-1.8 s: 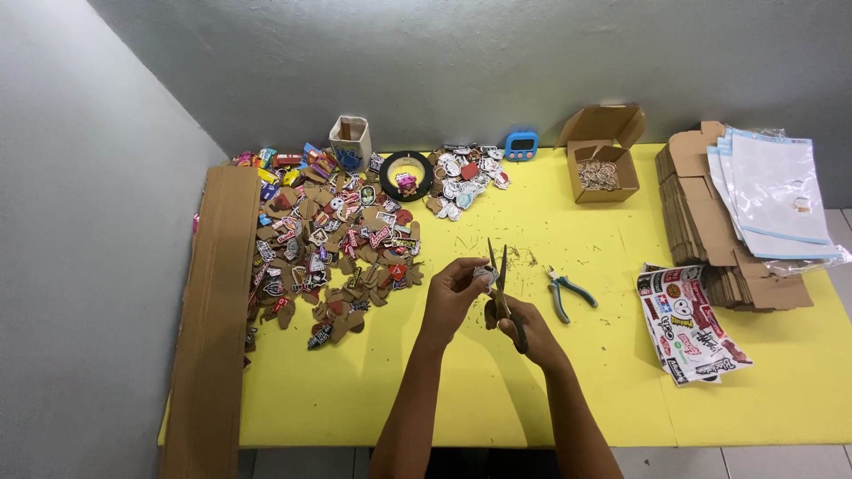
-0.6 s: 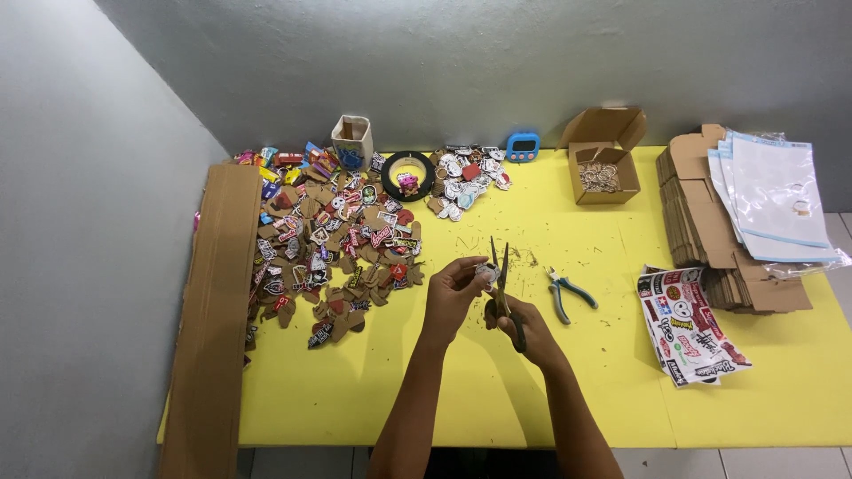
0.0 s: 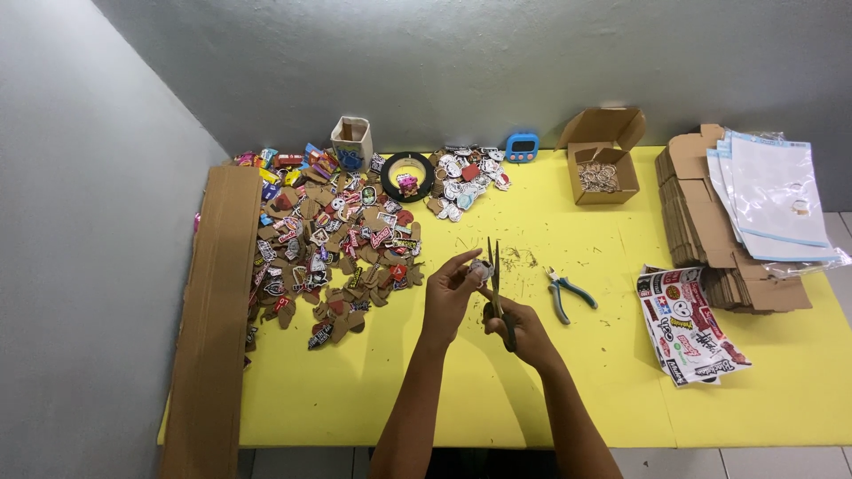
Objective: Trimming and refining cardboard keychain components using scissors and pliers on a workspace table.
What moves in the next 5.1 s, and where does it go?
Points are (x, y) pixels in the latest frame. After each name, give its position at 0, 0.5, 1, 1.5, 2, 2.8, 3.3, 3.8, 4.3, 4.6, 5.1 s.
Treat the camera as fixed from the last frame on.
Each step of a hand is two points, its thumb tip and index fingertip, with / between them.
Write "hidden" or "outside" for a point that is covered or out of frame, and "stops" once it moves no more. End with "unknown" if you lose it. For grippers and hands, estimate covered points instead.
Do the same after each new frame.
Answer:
right hand: (485, 320)/(477, 296) (490, 317)/(476, 295) (487, 317)/(476, 292) (490, 321)/(477, 293) (487, 315)/(476, 293) (488, 311)/(482, 317) (490, 320)/(491, 324) (488, 318)/(477, 295) (492, 317)/(481, 292) (492, 315)/(484, 288) (494, 318)/(483, 314)

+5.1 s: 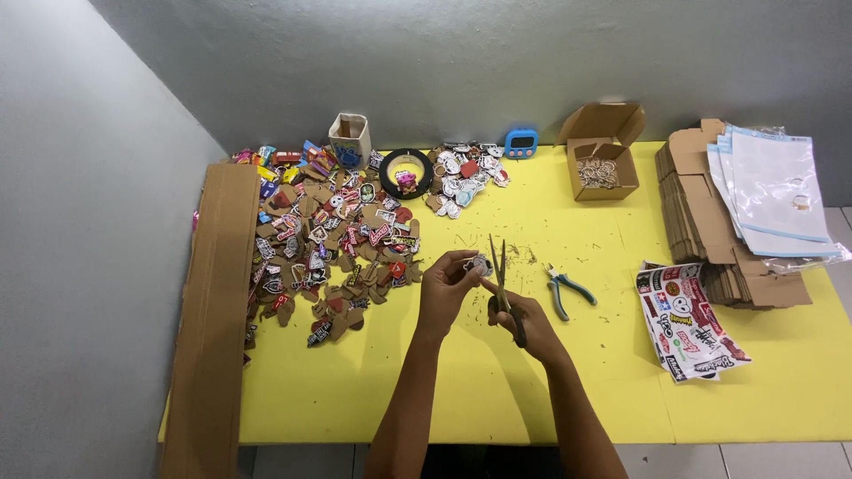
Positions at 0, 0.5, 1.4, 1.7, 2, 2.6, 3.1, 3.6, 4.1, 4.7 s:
left hand: (483, 270)/(479, 252) (485, 269)/(479, 259) (487, 268)/(481, 260) (482, 266)/(477, 260) (479, 265)/(472, 258) (487, 268)/(478, 264) (483, 265)/(474, 252) (484, 264)/(473, 256) (484, 265)/(475, 257) (485, 264)/(472, 272)
right hand: (493, 315)/(483, 312) (487, 309)/(477, 302) (486, 306)/(477, 309) (489, 311)/(483, 291) (492, 313)/(481, 290) (484, 310)/(479, 308) (488, 309)/(479, 303) (482, 316)/(477, 318) stops

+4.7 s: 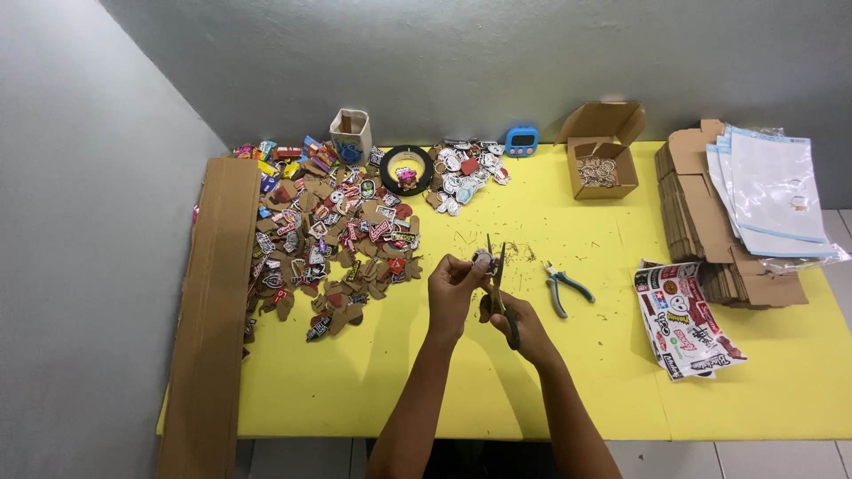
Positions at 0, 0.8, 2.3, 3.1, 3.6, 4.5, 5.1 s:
left hand: (485, 263)/(472, 270) (492, 266)/(485, 249) (494, 267)/(480, 268) (490, 271)/(480, 262) stops
right hand: (480, 312)/(477, 311) (486, 307)/(478, 308) (488, 302)/(487, 318) (489, 307)/(478, 300) (488, 309)/(480, 294) (490, 312)/(483, 292) (490, 311)/(485, 318)

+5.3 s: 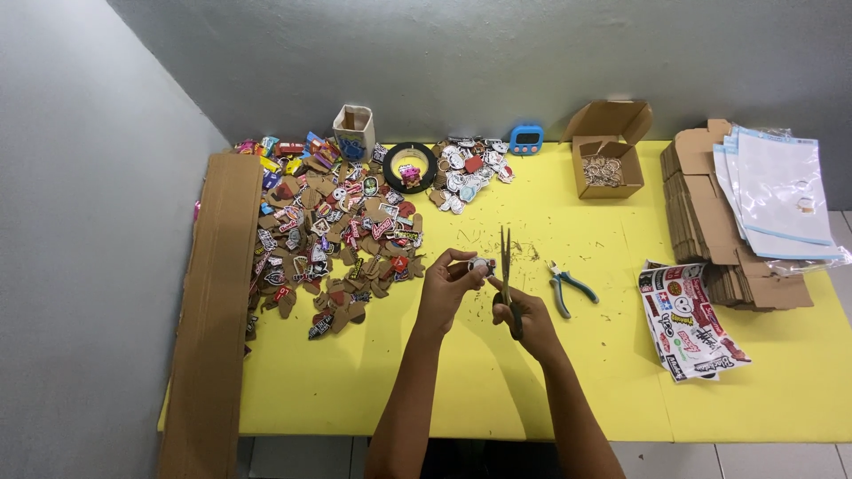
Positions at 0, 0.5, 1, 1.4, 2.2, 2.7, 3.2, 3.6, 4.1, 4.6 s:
small cardboard keychain piece with white sticker: (482, 266) (479, 267) (485, 268) (487, 268) (488, 270) (488, 270) (486, 270) (485, 269) (496, 274) (501, 276)
left hand: (484, 270)/(475, 257) (485, 265)/(469, 263) (493, 266)/(477, 270) (493, 265)/(477, 269) (494, 265)/(487, 254) (494, 270)/(487, 258) (493, 269)/(487, 254) (493, 267)/(487, 252) (496, 267)/(493, 253) (498, 265)/(495, 264)
right hand: (491, 306)/(487, 291) (481, 316)/(474, 309) (487, 309)/(478, 299) (486, 311)/(482, 308) (486, 311)/(480, 301) (490, 313)/(486, 306) (489, 314)/(487, 309) (488, 309)/(483, 298) (492, 301)/(489, 313) (492, 300)/(495, 315)

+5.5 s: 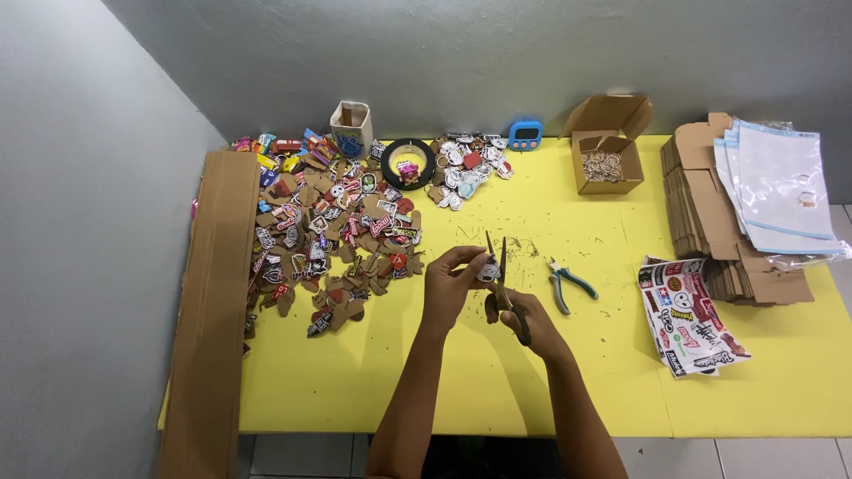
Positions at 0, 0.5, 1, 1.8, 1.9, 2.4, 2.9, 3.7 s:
right hand: (492, 310)/(486, 315) (487, 311)/(482, 311) (489, 307)/(476, 291) (488, 308)/(479, 291) (487, 306)/(476, 292) (494, 303)/(486, 306) (494, 300)/(491, 314) (500, 314)/(474, 287)

